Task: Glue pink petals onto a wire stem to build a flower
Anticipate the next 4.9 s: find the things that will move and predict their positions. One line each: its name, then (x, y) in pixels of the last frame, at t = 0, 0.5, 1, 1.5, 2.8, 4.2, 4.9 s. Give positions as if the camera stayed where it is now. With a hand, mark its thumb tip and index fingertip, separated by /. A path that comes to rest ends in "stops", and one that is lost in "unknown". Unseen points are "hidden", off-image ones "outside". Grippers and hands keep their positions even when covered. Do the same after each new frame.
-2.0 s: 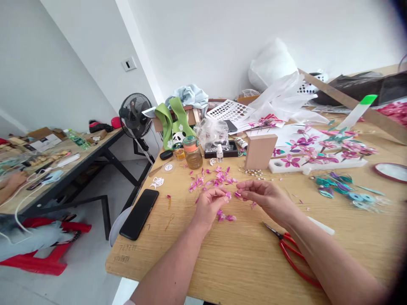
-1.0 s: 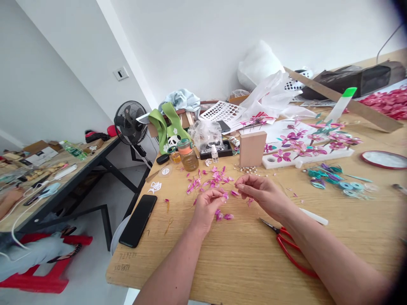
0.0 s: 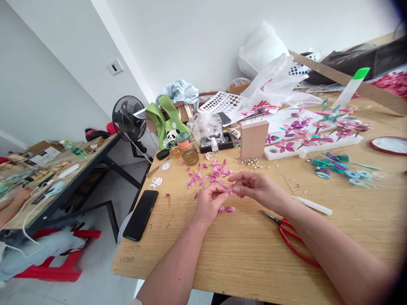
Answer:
right hand: (231, 188)/(229, 183) (235, 186)/(233, 185) (233, 185)/(233, 187) (230, 191)/(231, 189) (234, 193)/(232, 194) (233, 197)/(236, 198) (234, 198)/(237, 200)

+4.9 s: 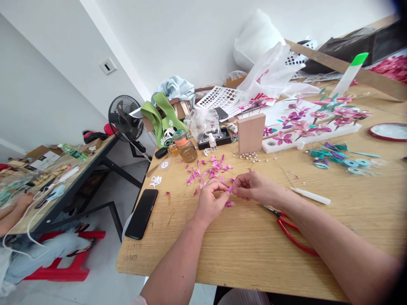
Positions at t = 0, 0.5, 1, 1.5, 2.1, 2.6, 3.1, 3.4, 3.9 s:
pink flower on wire stem: (230, 189) (230, 188) (231, 186) (226, 184) (226, 182) (226, 184) (224, 182) (225, 182) (229, 184)
white glue tube: (312, 196) (312, 196) (312, 196) (312, 196) (303, 190) (299, 187) (246, 158) (239, 167) (243, 167)
left hand: (230, 192)/(231, 194) (226, 189)/(229, 190) (230, 192)/(231, 190) (225, 188)/(226, 188) (224, 188)/(224, 187) (230, 188)/(225, 188) (229, 187)/(223, 186) (231, 187)/(225, 187) (234, 189)/(229, 185)
right hand: (233, 193)/(235, 194) (235, 191)/(237, 192) (236, 189)/(238, 190) (239, 189)/(243, 193) (246, 174)/(248, 181) (306, 189)/(307, 193) (249, 154)/(251, 162) (236, 172)/(239, 172) (238, 168)/(244, 176)

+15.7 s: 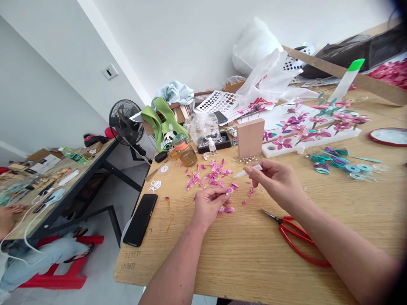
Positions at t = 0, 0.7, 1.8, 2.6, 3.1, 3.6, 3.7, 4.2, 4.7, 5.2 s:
pink flower on wire stem: (230, 191) (228, 190) (216, 184) stops
white glue tube: (248, 171) (273, 181) (281, 188) stops
pink petal: (235, 186) (235, 186) (235, 186) (235, 186) (235, 186) (228, 189) stops
left hand: (234, 195)/(229, 193) (234, 196)/(229, 192) (222, 188)/(220, 186) (221, 188)/(217, 184) (223, 188)/(219, 185) (226, 193)/(219, 185) (225, 191)/(219, 185) (225, 190)/(217, 186) (225, 191)/(216, 186) (226, 190)/(220, 185)
right hand: (244, 168)/(246, 175) (280, 181)/(279, 181) (244, 199)/(244, 205) (243, 198)/(244, 204) (243, 197)/(242, 202) (228, 192)/(229, 197) (227, 192)/(230, 197) (225, 192)/(226, 195) (225, 190)/(225, 196) (227, 186)/(232, 190)

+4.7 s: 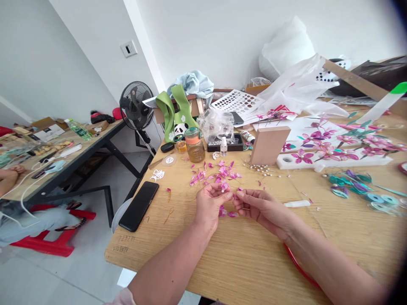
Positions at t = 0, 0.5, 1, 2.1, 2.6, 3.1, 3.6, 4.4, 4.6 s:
pink flower on wire stem: (225, 186) (228, 186) (230, 188) (236, 191) stops
left hand: (236, 194)/(226, 188) (239, 194)/(230, 188) (235, 190)/(232, 190) (241, 196)/(236, 193) (243, 196)/(237, 194) (242, 196)/(236, 194) (242, 196)/(236, 194) (244, 198)/(238, 197) (244, 198)/(239, 197)
right hand: (237, 194)/(234, 200) (240, 190)/(242, 195) stops

